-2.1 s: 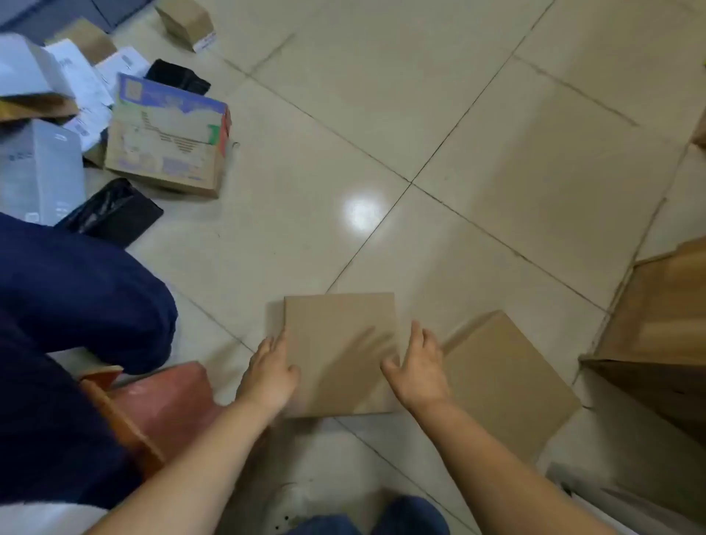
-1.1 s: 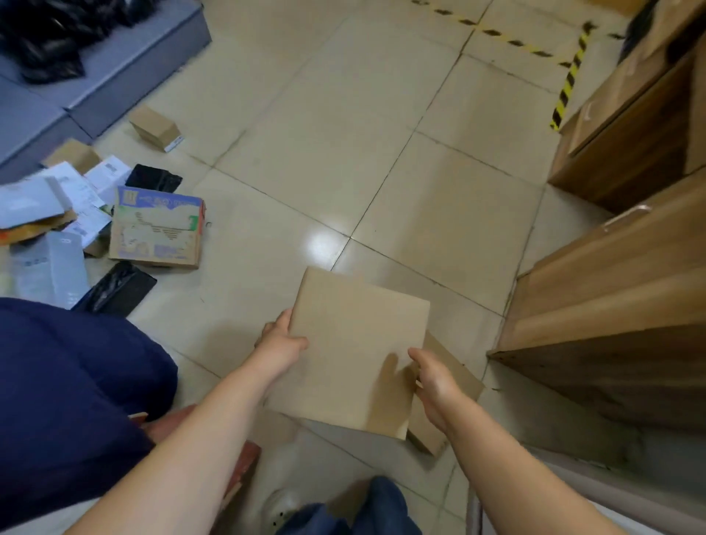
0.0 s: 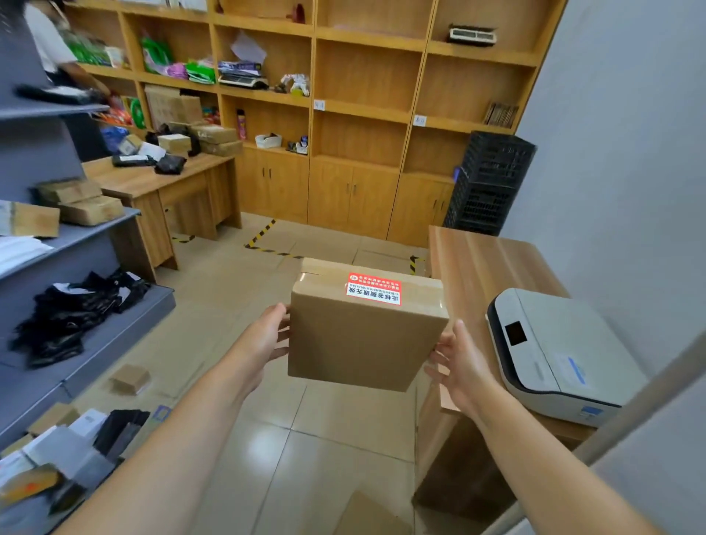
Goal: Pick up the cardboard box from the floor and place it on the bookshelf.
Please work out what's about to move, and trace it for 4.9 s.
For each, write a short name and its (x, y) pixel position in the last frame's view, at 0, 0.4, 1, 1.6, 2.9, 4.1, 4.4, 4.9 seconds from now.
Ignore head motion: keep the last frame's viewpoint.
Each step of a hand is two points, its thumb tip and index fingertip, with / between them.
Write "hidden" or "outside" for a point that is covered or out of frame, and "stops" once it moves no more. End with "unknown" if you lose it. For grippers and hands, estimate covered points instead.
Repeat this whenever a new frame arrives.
brown cardboard box with intact red sticker: (366, 325) (367, 327) (361, 318) (348, 287) (339, 217) (345, 156) (344, 145) (336, 130)
left hand: (281, 305)/(301, 308) (269, 284)/(296, 288) (294, 325)/(278, 290) (275, 342)/(266, 287) (303, 248)/(292, 221) (323, 172)/(317, 156) (324, 162)/(318, 146) (319, 144)/(319, 133)
right hand: (453, 322)/(425, 339) (463, 318)/(433, 321) (437, 337)/(434, 330) (407, 336)/(423, 307) (363, 249)/(377, 230) (359, 172)/(370, 165) (357, 159)/(369, 147) (346, 141)/(352, 133)

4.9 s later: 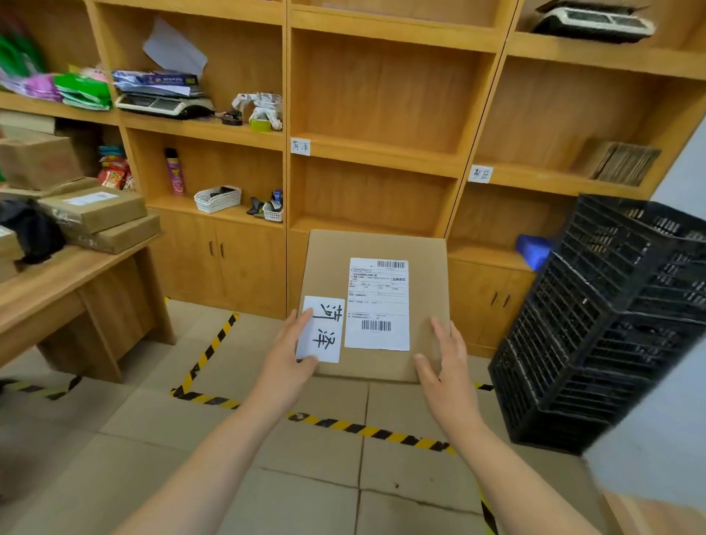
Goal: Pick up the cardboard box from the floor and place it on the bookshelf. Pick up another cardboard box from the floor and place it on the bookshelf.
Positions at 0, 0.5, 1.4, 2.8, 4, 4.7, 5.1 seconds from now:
brown cardboard box with intact red sticker: (375, 306) (370, 239) (322, 170) (317, 116) (314, 118) stops
left hand: (313, 356)/(311, 307) (340, 272)/(332, 241) (304, 190)/(298, 172) (304, 135)/(300, 120) (300, 128)/(303, 118) (314, 131)/(317, 126) (339, 152)/(345, 149)
right hand: (418, 351)/(433, 313) (397, 265)/(405, 244) (339, 187)/(344, 176) (330, 130)/(333, 121) (327, 125)/(332, 117) (337, 133)/(345, 122) (358, 159)/(370, 149)

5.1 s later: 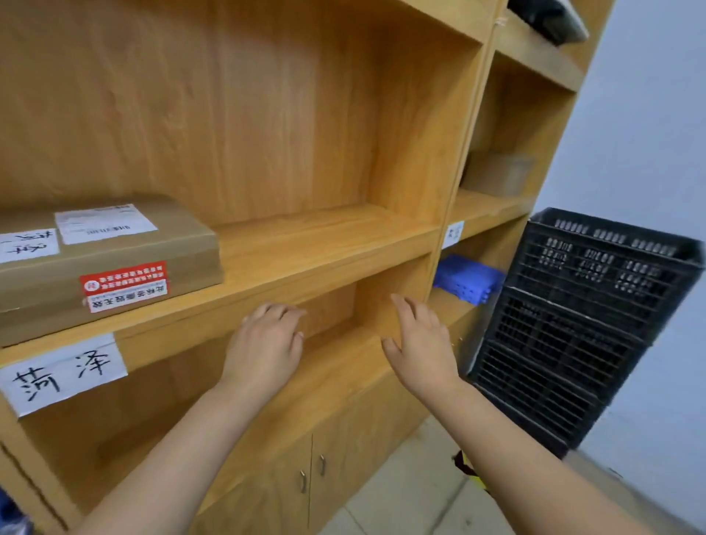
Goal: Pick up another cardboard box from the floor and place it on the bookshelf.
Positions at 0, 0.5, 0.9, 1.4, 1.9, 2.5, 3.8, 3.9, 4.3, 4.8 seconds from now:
left hand: (297, 335)/(303, 313) (488, 384)/(488, 352) (669, 441)/(660, 407) outside outside outside unknown
right hand: (384, 336)/(394, 293) (591, 405)/(602, 360) outside outside outside unknown

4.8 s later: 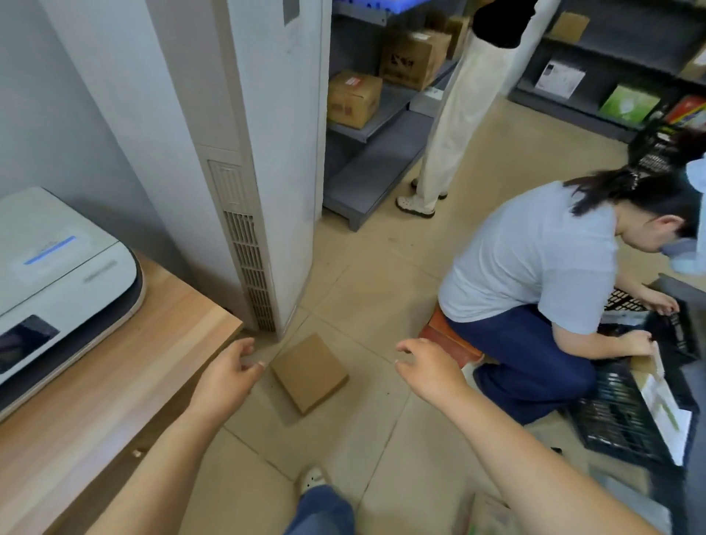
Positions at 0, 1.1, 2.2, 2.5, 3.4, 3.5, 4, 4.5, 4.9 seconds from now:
brown cardboard box with torn sticker: (310, 373) (310, 373) (308, 371) (307, 372) (341, 298) (344, 285) (326, 243) (304, 208) (296, 212)
left hand: (263, 361)/(252, 336) (324, 344)/(307, 334) (303, 389)/(284, 381) (305, 386)/(283, 380) (324, 313)/(310, 303) (331, 299)/(316, 288) (309, 253)/(290, 243) (244, 195)/(241, 188) (214, 207)/(240, 211)
right hand: (397, 358)/(396, 344) (374, 304)/(362, 292) (333, 359)/(326, 343) (326, 361)/(326, 348) (362, 267)/(367, 270) (368, 253)/(374, 254) (367, 206)/(364, 203) (362, 149)/(349, 168) (362, 139)/(344, 156)

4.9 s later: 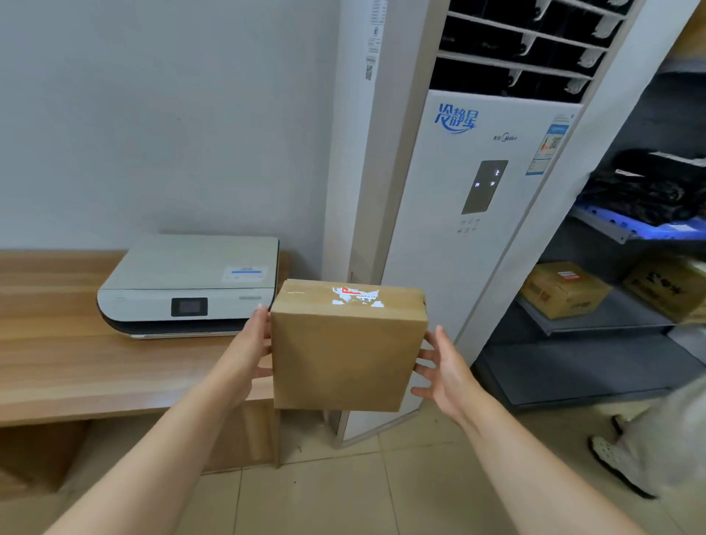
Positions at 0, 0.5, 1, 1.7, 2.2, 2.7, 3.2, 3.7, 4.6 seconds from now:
brown cardboard box with torn sticker: (346, 346) (343, 344) (327, 346) (312, 301) (263, 278) (162, 254) (33, 260) outside outside
left hand: (262, 304)/(288, 317) (261, 360)/(278, 320) (267, 336)/(271, 335) (250, 365)/(233, 307) (188, 334)/(183, 281) (101, 312)/(72, 270) outside outside unknown
right hand: (436, 327)/(416, 330) (423, 325)/(401, 339) (401, 363)/(388, 363) (366, 355)/(377, 323) (317, 329)/(330, 282) (231, 284)/(226, 241) (136, 266)/(105, 231) outside outside

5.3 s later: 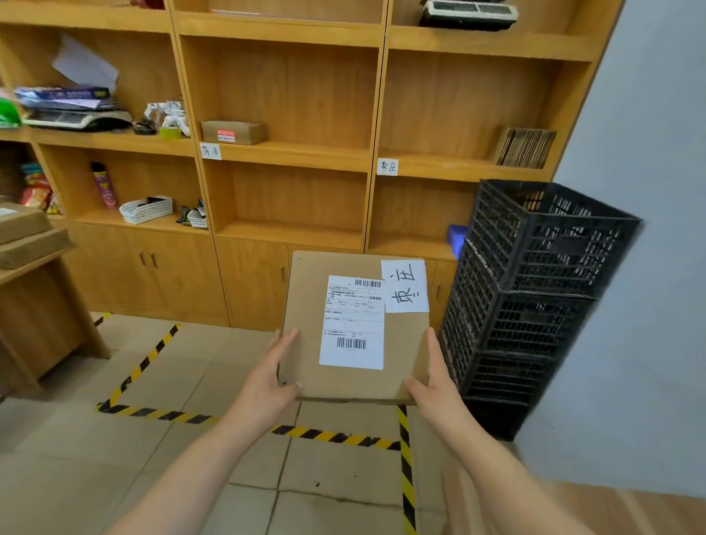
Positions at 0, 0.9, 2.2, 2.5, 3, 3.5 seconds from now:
brown cardboard box with torn sticker: (355, 327) (374, 216) (414, 155) (412, 141) stops
left hand: (300, 385)/(298, 324) (343, 238)/(348, 215) (397, 176)/(397, 158) (395, 161)/(395, 146) (392, 155)/(395, 140) (390, 152)/(397, 141)
right hand: (405, 380)/(430, 326) (400, 243)/(406, 222) (424, 182)/(436, 158) (422, 167)/(433, 145) (418, 161)/(427, 141) (421, 148)/(420, 136)

